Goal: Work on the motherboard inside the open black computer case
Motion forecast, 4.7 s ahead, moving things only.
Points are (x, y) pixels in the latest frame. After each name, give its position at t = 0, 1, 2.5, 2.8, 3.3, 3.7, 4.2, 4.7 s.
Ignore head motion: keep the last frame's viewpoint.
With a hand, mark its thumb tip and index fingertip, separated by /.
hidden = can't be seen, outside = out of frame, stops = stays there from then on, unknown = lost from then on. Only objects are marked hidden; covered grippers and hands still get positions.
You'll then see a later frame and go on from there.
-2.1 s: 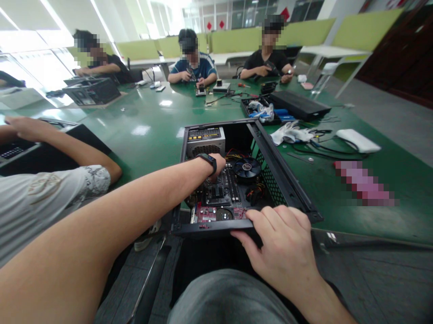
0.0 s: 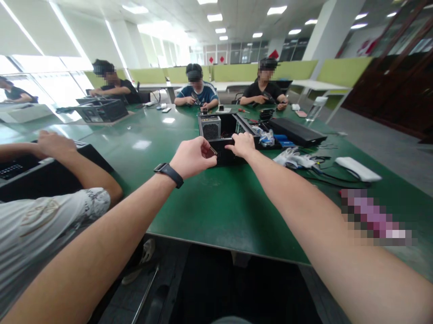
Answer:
open black computer case: (227, 140) (243, 205) (248, 214) (248, 213) stops
left hand: (215, 158)/(211, 152) (228, 197)/(224, 187) (216, 209)/(219, 197) stops
right hand: (229, 144)/(233, 138) (254, 258)/(264, 251) (257, 271)/(267, 261) stops

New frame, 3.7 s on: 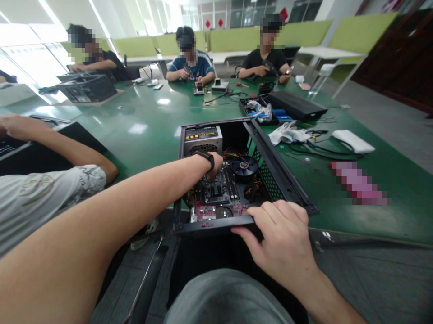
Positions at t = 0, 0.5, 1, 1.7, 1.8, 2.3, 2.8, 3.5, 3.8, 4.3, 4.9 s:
open black computer case: (234, 177) (234, 177) (234, 177) (233, 176) (233, 176) (225, 150) (218, 116) (224, 149) (235, 178) (237, 180) (237, 181)
left hand: (210, 182)/(213, 173) (209, 182)/(214, 172) (208, 181)/(213, 173) (219, 181)/(215, 170) (221, 179)/(215, 169) (223, 123)/(218, 132) (206, 108)/(204, 118) (220, 132)/(215, 134) unknown
right hand: (239, 225)/(248, 218) (239, 224)/(248, 219) (239, 225)/(248, 218) (237, 225)/(249, 217) (236, 226)/(248, 217) (228, 170)/(240, 163) (218, 122)/(224, 115) (225, 173)/(237, 169) (240, 226)/(250, 222) (241, 230)/(251, 225) (240, 231)/(251, 224)

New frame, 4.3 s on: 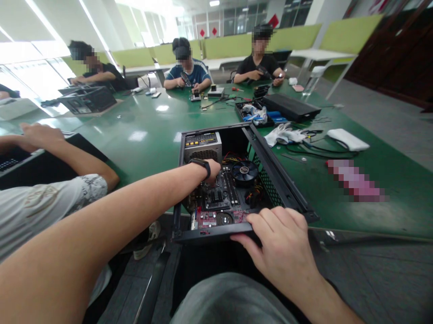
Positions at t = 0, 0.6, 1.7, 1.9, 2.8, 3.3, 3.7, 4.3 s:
open black computer case: (234, 184) (234, 184) (234, 184) (234, 183) (223, 150) (214, 119) (213, 119) (225, 165)
left hand: (213, 187)/(213, 178) (209, 189)/(211, 177) (212, 188)/(215, 178) (215, 188)/(216, 179) (208, 122)/(206, 133) (192, 141)/(188, 153) (185, 145)/(181, 157) (213, 138)/(210, 147)
right hand: (239, 233)/(249, 227) (239, 233)/(249, 226) (239, 232)/(249, 227) (239, 232)/(249, 226) (224, 165)/(237, 160) (217, 123)/(222, 117) (217, 126)/(221, 119) (228, 192)/(239, 187)

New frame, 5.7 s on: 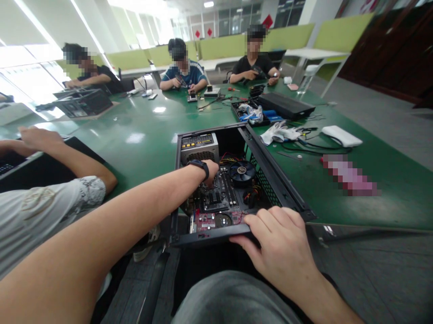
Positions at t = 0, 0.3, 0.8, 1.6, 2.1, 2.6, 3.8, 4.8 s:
open black computer case: (231, 184) (230, 185) (230, 184) (230, 184) (230, 184) (230, 184) (217, 142) (211, 132)
left hand: (209, 190)/(210, 179) (205, 190)/(210, 179) (210, 187)/(211, 177) (210, 188)/(211, 178) (210, 188)/(212, 179) (211, 188)/(211, 178) (193, 117)/(194, 133) (176, 133)/(181, 146)
right hand: (237, 234)/(246, 227) (236, 234)/(245, 226) (237, 233)/(246, 228) (237, 232)/(246, 227) (237, 233)/(246, 228) (238, 233)/(246, 227) (218, 156)/(229, 148) (209, 147)/(219, 142)

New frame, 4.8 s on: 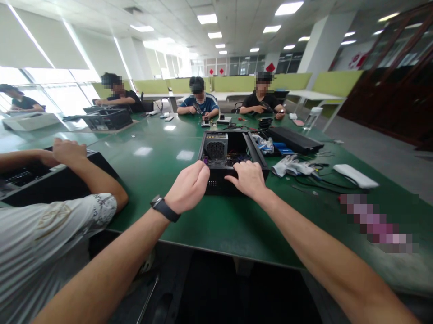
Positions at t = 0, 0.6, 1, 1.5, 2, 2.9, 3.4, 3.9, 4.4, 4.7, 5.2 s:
open black computer case: (230, 162) (252, 216) (256, 221) (256, 221) (256, 222) (256, 218) (256, 217) (255, 216) (255, 215) (254, 219) (255, 219)
left hand: (206, 166)/(208, 178) (238, 203)/(233, 197) (225, 221)/(228, 206) (226, 222)/(227, 205) (223, 222)/(227, 205) stops
right hand: (227, 176)/(237, 171) (264, 270)/(271, 260) (268, 282)/(275, 269) (269, 282)/(275, 271) (268, 283)/(276, 273) (270, 281)/(279, 275) (271, 280)/(278, 272) (269, 282)/(277, 270) stops

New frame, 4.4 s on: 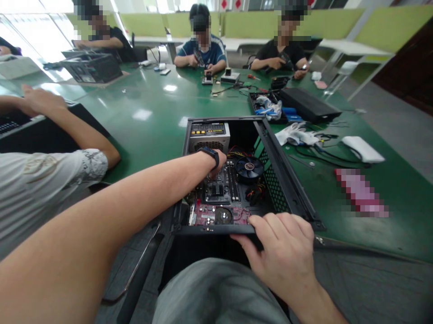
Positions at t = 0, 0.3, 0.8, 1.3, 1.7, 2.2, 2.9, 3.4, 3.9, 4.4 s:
open black computer case: (239, 176) (237, 180) (238, 180) (238, 183) (238, 183) (238, 182) (238, 183) (236, 175) (226, 123) (224, 111)
left hand: (211, 180)/(216, 169) (213, 182)/(217, 170) (210, 181)/(217, 170) (211, 180)/(216, 168) (211, 181)/(215, 171) (210, 180)/(215, 170) (214, 180)/(217, 171) (235, 154)/(227, 154) (209, 106)/(211, 121) (192, 114)/(196, 125)
right hand: (240, 232)/(250, 224) (239, 232)/(250, 224) (238, 233)/(249, 224) (239, 234)/(250, 224) (238, 233)/(249, 224) (238, 234)/(249, 223) (238, 234)/(249, 222) (236, 216)/(252, 210) (226, 133)/(238, 124) (229, 119)/(235, 111)

